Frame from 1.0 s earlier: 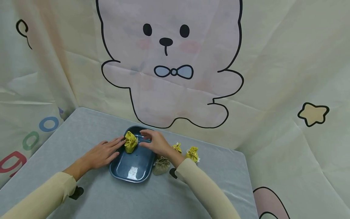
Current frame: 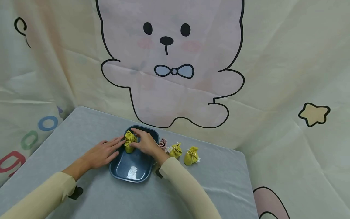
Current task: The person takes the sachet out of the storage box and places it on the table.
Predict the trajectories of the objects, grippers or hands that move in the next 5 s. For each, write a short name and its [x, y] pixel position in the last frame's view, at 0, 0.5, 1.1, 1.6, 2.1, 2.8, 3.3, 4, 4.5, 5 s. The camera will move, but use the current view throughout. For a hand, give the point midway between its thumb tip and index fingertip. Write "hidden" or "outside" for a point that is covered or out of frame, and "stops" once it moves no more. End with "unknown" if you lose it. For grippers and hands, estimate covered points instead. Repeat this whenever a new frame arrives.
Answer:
yellow drawstring sachet: [130, 142] [130, 142] [130, 143] [131, 146] [133, 142] [148, 144] [168, 147] [178, 155] [180, 162] [176, 169]
right hand: [131, 137] [129, 137] [130, 138] [130, 138] [133, 135] [149, 136] [170, 139] [182, 149] [184, 156] [178, 162]

